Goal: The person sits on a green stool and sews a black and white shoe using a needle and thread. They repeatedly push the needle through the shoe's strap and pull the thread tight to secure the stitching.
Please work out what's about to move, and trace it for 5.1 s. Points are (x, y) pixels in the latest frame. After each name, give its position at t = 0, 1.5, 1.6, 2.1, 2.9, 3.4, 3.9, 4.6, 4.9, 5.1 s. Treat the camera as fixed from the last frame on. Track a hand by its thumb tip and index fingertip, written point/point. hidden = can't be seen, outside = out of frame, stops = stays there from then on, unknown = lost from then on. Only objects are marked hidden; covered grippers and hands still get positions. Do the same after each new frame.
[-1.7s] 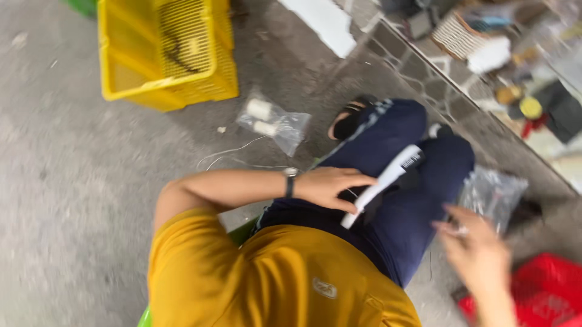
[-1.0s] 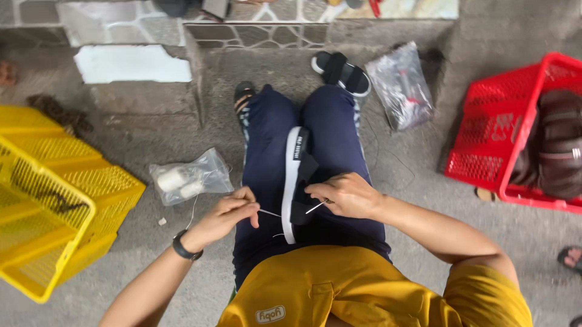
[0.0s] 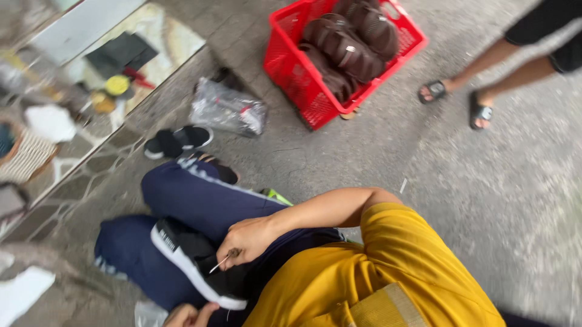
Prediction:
black sandal with white sole: hidden (199, 258) (199, 259) (200, 258) (196, 266) (201, 264) (210, 265) (208, 264) stops
wooden-handled sewing awl: (232, 254) (236, 228) (237, 228) (235, 228) (233, 223) (234, 221) (235, 219) (238, 221) stops
right hand: (229, 265)/(223, 268) (236, 239)/(220, 235) (236, 239)/(221, 234) (235, 239)/(220, 235) (232, 232)/(218, 228) (234, 234)/(220, 227) stops

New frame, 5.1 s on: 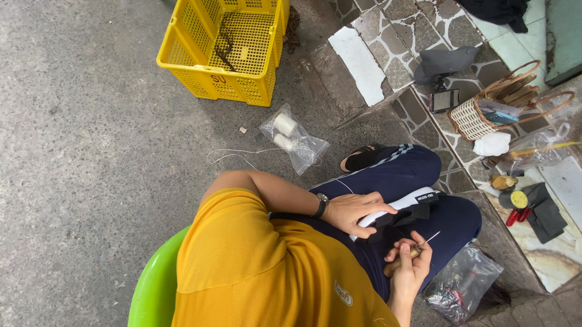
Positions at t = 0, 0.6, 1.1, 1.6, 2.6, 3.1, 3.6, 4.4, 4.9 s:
black sandal with white sole: (402, 212) (402, 215) (430, 222) (396, 206) stops
wooden-handled sewing awl: (415, 250) (409, 260) (419, 261) (395, 252) (391, 246) stops
left hand: (371, 231)/(395, 212) (371, 240)/(393, 215) (384, 244)/(412, 209) (360, 229)/(385, 194) (361, 226)/(384, 192) stops
right hand: (405, 244)/(413, 234) (402, 251)/(411, 241) (410, 262)/(420, 254) (388, 248)/(394, 240) (385, 243)/(392, 235) stops

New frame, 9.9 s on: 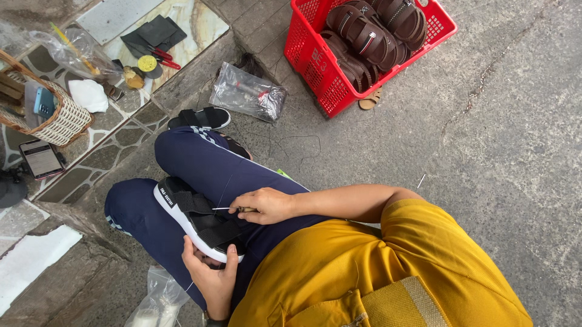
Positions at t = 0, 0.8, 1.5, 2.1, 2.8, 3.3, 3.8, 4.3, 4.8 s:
black sandal with white sole: (197, 220) (195, 221) (205, 209) (197, 217) (199, 217) (199, 220) (199, 216) (198, 214) (178, 222)
wooden-handled sewing awl: (241, 209) (236, 209) (230, 203) (228, 203) (224, 205) (231, 197) (230, 197) (225, 187) (212, 186)
white thread: (189, 287) (189, 284) (189, 282) outside stops
left hand: (233, 248)/(185, 237) (235, 249)/(191, 239) (161, 270)/(149, 274) (236, 239)/(193, 226) (232, 240)/(192, 228) (237, 240)/(195, 225) (244, 236)/(193, 222) (239, 230)/(193, 218) (189, 235)/(180, 221)
right hand: (241, 217)/(232, 212) (241, 220)/(231, 216) (229, 214)/(220, 210) (227, 215)/(225, 213) (221, 215)/(219, 214) (226, 209)/(225, 208) (225, 209)/(224, 207) (220, 197)/(219, 195) (212, 195)/(195, 178)

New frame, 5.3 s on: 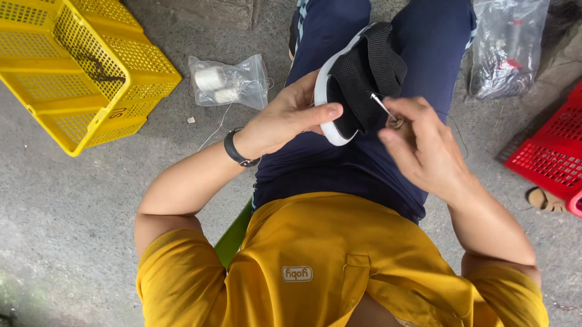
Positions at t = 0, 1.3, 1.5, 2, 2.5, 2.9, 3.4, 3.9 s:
black sandal with white sole: (358, 84) (378, 73) (380, 75) (375, 76) (366, 76) (363, 85) (359, 95) (348, 94)
wooden-handled sewing awl: (395, 121) (392, 109) (389, 108) (390, 89) (384, 92) (375, 124) (385, 153) (367, 151)
left hand: (344, 111)/(342, 69) (356, 102)/(362, 67) (364, 111)/(366, 65) (359, 118)/(362, 69) (352, 122)/(358, 76) (346, 154)/(337, 84) (345, 161)/(346, 103) (342, 165)/(335, 113)
right hand: (386, 130)/(393, 98) (393, 136)/(395, 104) (389, 134)/(391, 102) (396, 102)/(383, 84) (392, 100)/(391, 104) (378, 140)/(365, 125) (380, 163)/(370, 135) (356, 156)/(363, 139)

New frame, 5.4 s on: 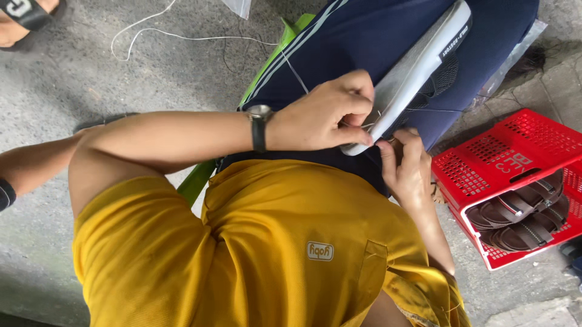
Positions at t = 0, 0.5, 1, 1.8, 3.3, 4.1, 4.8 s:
black sandal with white sole: (414, 80) (332, 88) (305, 84) (316, 90) (329, 80) (337, 83) (331, 54)
wooden-handled sewing awl: (393, 145) (349, 144) (336, 145) (320, 154) (396, 118) (363, 106) (362, 85)
white thread: (286, 59) (206, 141) (266, 126) (320, 150) (319, 118) (298, 101) (250, 143)
left hand: (373, 141)/(356, 128) (312, 142)/(309, 116) (320, 146)/(328, 120) (309, 145)/(307, 148) (302, 127)/(302, 126) (329, 145)/(326, 145) (328, 132)/(327, 130)
right hand: (380, 142)/(397, 134) (332, 148)/(341, 132) (342, 162)/(328, 130) (319, 167)/(316, 149) (360, 120)/(363, 109) (339, 112)/(356, 121) (344, 97)/(347, 105)

